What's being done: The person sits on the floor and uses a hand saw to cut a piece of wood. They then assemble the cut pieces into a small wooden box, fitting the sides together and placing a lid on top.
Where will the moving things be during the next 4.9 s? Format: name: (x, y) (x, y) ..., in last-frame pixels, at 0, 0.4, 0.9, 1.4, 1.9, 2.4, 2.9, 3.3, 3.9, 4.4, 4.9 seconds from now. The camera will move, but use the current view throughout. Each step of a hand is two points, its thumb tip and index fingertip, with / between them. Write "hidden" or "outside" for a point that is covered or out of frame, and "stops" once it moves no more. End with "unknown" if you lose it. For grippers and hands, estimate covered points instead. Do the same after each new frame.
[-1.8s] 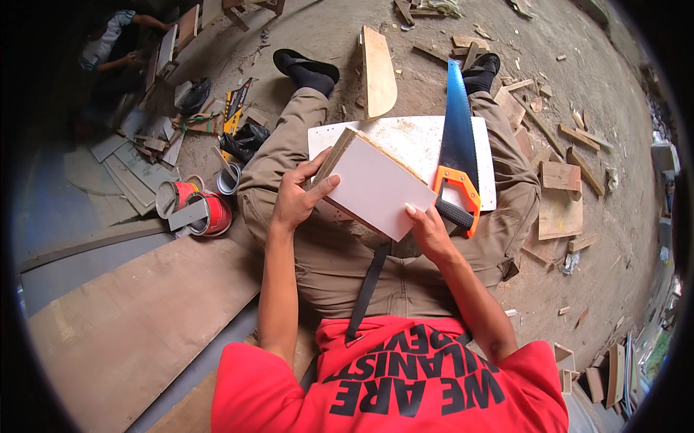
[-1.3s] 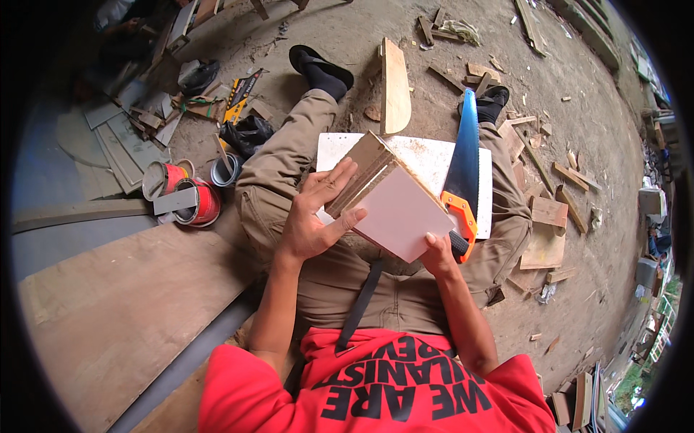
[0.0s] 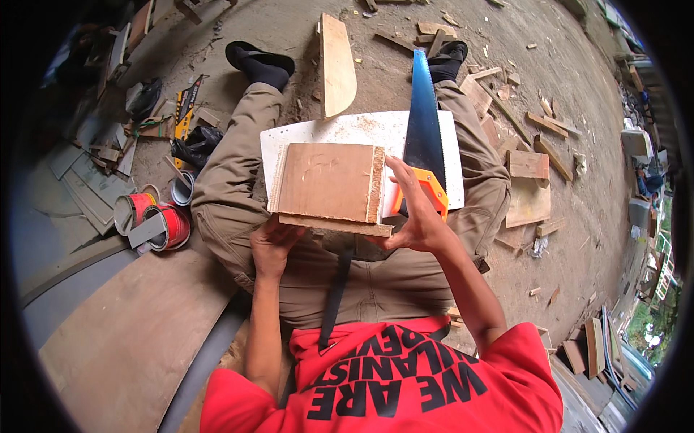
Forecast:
small wooden box with white panel: (330, 188) (331, 204) (331, 206) (352, 184) (359, 172) (356, 157) (359, 149) (365, 171) (376, 171) (372, 171) (368, 186)
left hand: (300, 232)/(291, 207) (299, 228)/(295, 216) (293, 231)/(288, 219) (304, 212)/(285, 182) (313, 188)/(297, 166) (315, 164)/(300, 151) (314, 151)/(304, 142) (325, 181)/(309, 163) (346, 182)/(314, 139) (341, 181)/(315, 140) (337, 211)/(309, 160)
right hand: (375, 239)/(389, 159) (378, 250)/(387, 180) (376, 254)/(391, 212) (392, 223)/(402, 178) (397, 186)/(402, 155) (400, 149)/(399, 147) (404, 141)/(400, 142) (412, 161)/(406, 163) (434, 164)/(426, 170) (421, 155)/(417, 145) (412, 181)/(417, 165)

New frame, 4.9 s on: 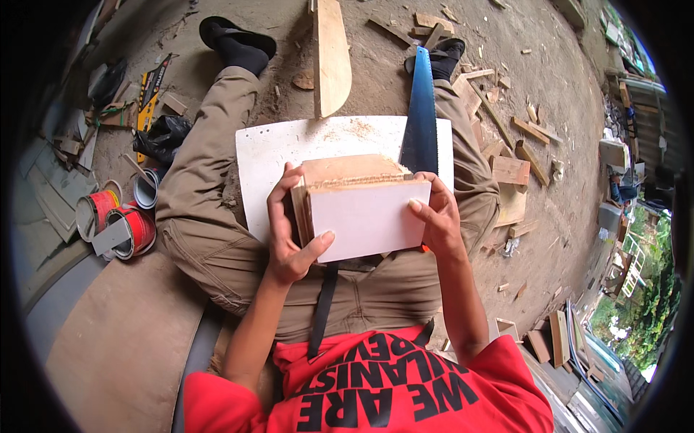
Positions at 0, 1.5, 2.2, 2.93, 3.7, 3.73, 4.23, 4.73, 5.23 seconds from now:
small wooden box with white panel: (362, 208) (361, 225) (350, 192) (345, 182) stops
left hand: (328, 236)/(295, 175) (332, 276)/(296, 229) (314, 200)/(285, 148) (304, 190)/(297, 154) (307, 193)/(288, 140) (308, 192)/(287, 139) (306, 188)/(285, 138) (301, 177)/(290, 137) (323, 227)/(289, 145)
right hand: (410, 203)/(415, 183) (408, 255)/(424, 224) (405, 167)/(405, 141) (386, 165)/(370, 149) (395, 153)/(380, 152) (395, 153)/(380, 151) (382, 171)/(379, 139) (389, 150)/(381, 134) (394, 154)/(385, 134)

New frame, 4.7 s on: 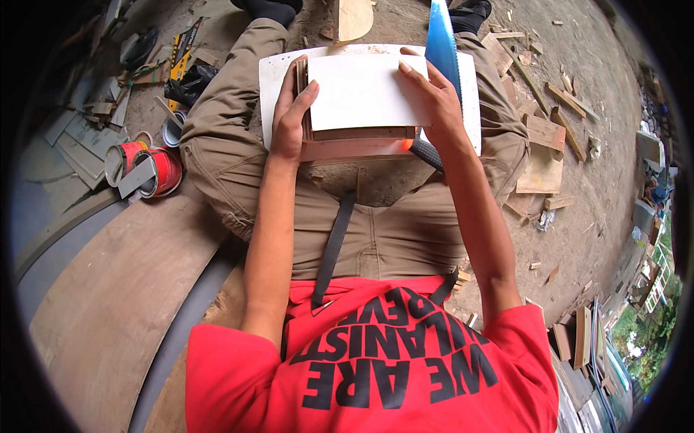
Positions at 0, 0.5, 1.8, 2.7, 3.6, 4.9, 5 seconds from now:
left hand: (316, 85)/(310, 58) (337, 136)/(307, 62) (308, 78)/(313, 58) stops
right hand: (404, 64)/(399, 58) (409, 69)/(402, 56) (416, 72)/(413, 52) unknown

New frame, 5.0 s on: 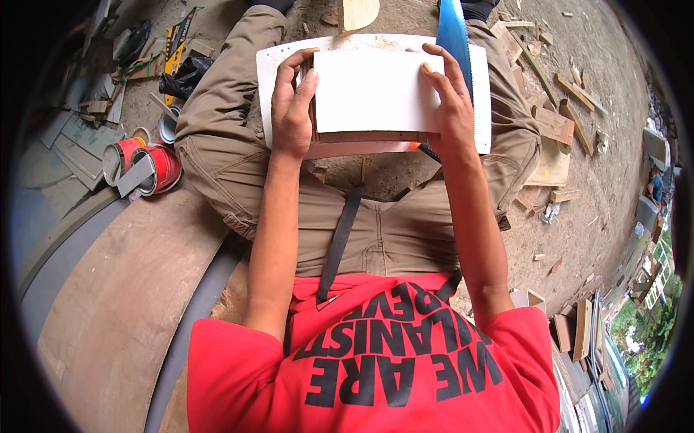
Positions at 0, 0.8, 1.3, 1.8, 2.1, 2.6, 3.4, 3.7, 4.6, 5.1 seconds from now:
small wooden box with white panel: (377, 94) (369, 94) (366, 93) (373, 116) (376, 122) (374, 118) (351, 89) (346, 94) (353, 104) (355, 115)
left hand: (310, 74)/(316, 55) (328, 74)/(302, 47) (347, 100)/(321, 79) (347, 130)/(307, 87) (347, 150)/(308, 92) (347, 160)/(296, 79) (289, 100)/(288, 63) (260, 89)/(289, 79) (315, 88)/(322, 64) (310, 103)/(321, 66)
right hand: (427, 70)/(425, 50) (407, 75)/(420, 53) (403, 75)/(404, 59) (410, 103)/(415, 74) (413, 131)/(426, 74) (408, 153)/(429, 71) (379, 140)/(367, 138) (378, 153)/(360, 167) (377, 191)/(421, 142) (379, 173)/(418, 130)

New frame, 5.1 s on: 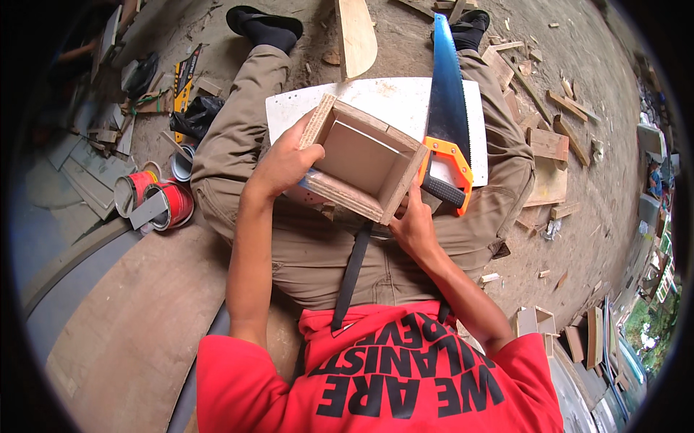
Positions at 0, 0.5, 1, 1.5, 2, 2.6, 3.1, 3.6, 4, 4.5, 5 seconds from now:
left hand: (320, 151)/(327, 112) (315, 151)/(323, 114) (322, 141)/(326, 112) (322, 121)/(326, 110) (320, 118)/(329, 111) (305, 128)/(317, 119) (305, 133)/(317, 124) (308, 135)/(321, 123) (310, 137)/(321, 124) (310, 137)/(320, 126) (312, 140)/(320, 130)
right hand: (385, 211)/(420, 168) (383, 209)/(414, 167) (383, 207)/(415, 164) (384, 206)/(414, 164) (378, 207)/(414, 169) (386, 202)/(416, 161) (381, 197)/(422, 157) (375, 186)/(396, 152) (376, 186)/(394, 155) stops

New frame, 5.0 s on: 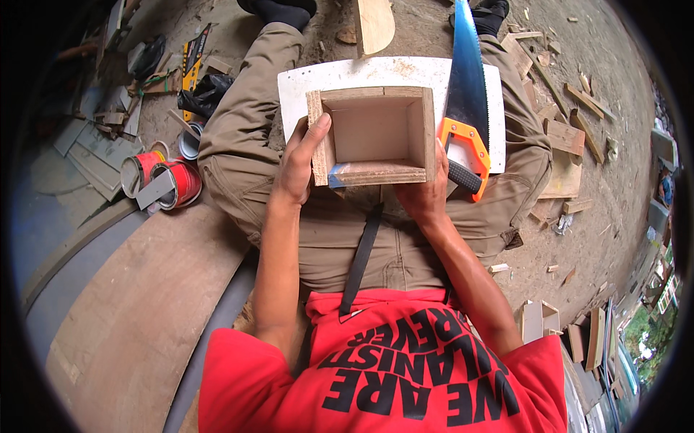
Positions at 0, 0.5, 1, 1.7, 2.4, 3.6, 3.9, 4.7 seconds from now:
small wooden box with white panel: (372, 136) (374, 132) (373, 133) (371, 130) (371, 128) (370, 128) (370, 128) (413, 127)
left hand: (325, 116)/(334, 107) (326, 114)/(333, 104) (289, 115)/(317, 106) (346, 172)/(312, 126) (335, 170)/(315, 135) (329, 173)/(321, 138) (330, 170)/(321, 134) (408, 137)/(414, 110)
right hand: (396, 164)/(408, 136) (392, 165)/(412, 133) (404, 182)/(444, 126) (417, 127)/(428, 79) (420, 129)/(432, 79) (419, 130)/(428, 79) (418, 128)/(428, 77) (504, 127)/(500, 114)

